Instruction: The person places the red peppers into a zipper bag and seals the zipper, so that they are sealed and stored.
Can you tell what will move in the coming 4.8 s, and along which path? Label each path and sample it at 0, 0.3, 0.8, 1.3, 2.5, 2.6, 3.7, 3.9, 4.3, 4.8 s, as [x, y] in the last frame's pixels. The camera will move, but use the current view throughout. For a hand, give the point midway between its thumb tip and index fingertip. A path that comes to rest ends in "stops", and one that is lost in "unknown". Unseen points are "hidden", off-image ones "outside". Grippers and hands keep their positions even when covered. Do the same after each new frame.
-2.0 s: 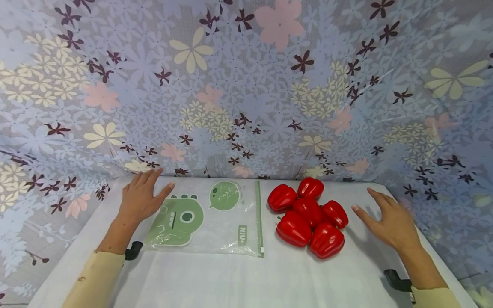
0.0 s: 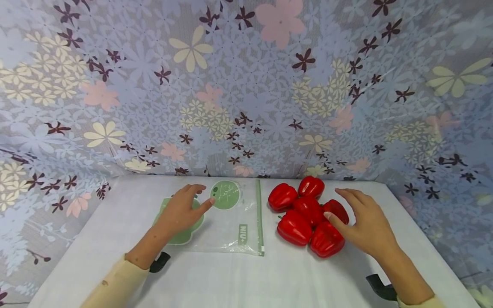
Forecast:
red bell pepper: [294, 228] [294, 228] [294, 228] [294, 228] [291, 226] [290, 226] [286, 226] [281, 223] [275, 215] [269, 213]
left hand: [216, 193] [222, 197] [232, 205] [247, 205] [265, 207] [265, 208] [260, 208] [258, 209] stops
right hand: [337, 203] [328, 207] [317, 213] [304, 214] [284, 222] [284, 223] [283, 224] [281, 219] [282, 216] [277, 214]

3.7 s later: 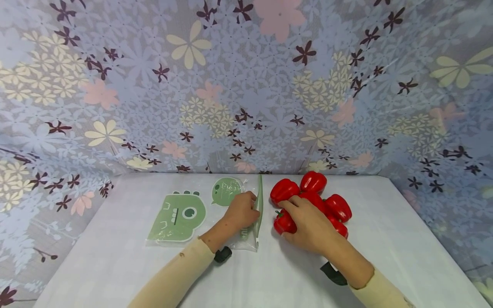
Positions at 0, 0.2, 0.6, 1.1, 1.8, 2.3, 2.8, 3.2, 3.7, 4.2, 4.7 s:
red bell pepper: [289, 222] [284, 219] [278, 212] [271, 210] [268, 213] [266, 216] [263, 215] [261, 215] [258, 212] [260, 210] [255, 216]
right hand: [286, 221] [284, 216] [284, 212] [279, 211] [278, 214] [275, 215] [275, 214] [274, 213] [271, 212] [271, 211] [267, 214]

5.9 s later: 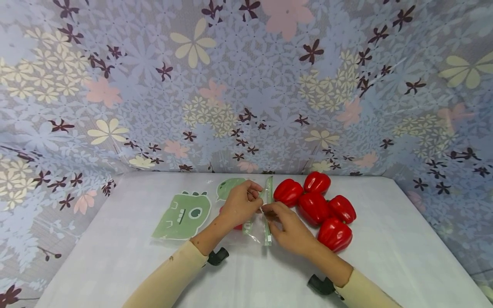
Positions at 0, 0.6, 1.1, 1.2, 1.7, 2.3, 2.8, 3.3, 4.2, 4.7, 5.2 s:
red bell pepper: [335, 234] [335, 234] [335, 234] [334, 234] [332, 240] [326, 239] [309, 234] [301, 230] [281, 220] [274, 221] [272, 220]
right hand: [271, 215] [292, 220] [323, 233] [327, 234] [332, 241] [327, 239] [311, 234] [304, 230] [284, 218] [282, 219] [279, 217]

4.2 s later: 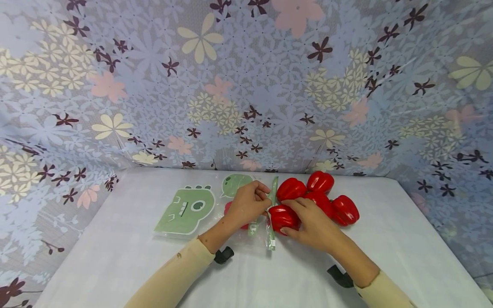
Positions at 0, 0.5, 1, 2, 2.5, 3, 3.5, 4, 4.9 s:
red bell pepper: [237, 215] [237, 215] [237, 215] [223, 211] [217, 210] stops
red bell pepper: [285, 219] [278, 220] [275, 219] [261, 218] [253, 218] stops
right hand: [288, 217] [285, 218] [283, 216] [272, 214] [268, 216] [271, 214] [280, 211] [296, 201] [314, 201]

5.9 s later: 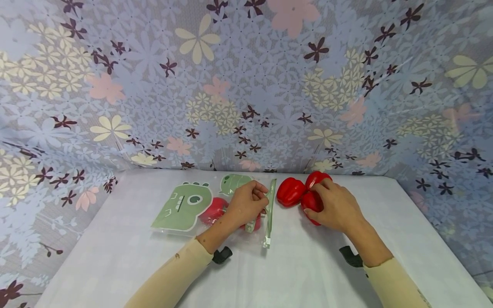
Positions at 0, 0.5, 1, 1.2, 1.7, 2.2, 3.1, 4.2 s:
red bell pepper: [250, 219] [250, 219] [250, 219] [250, 219] [250, 219] [250, 219] [250, 219] [240, 222]
red bell pepper: [314, 207] [314, 206] [307, 208] [304, 210] [294, 213] [286, 217] [280, 220] [271, 219]
right hand: [315, 200] [315, 200] [310, 203] [306, 205] [294, 211] [285, 216] [283, 219] [279, 217]

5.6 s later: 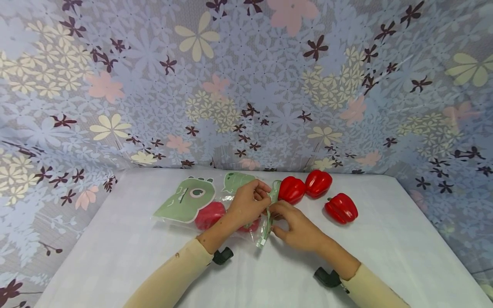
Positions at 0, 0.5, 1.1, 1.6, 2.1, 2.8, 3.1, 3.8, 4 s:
red bell pepper: [341, 209] [341, 209] [339, 208] [338, 208] [338, 208] [333, 206] [324, 201] [294, 197] [286, 199]
right hand: [274, 220] [295, 207] [330, 202] [340, 204] [346, 205] [336, 203] [328, 199] [301, 196] [291, 196]

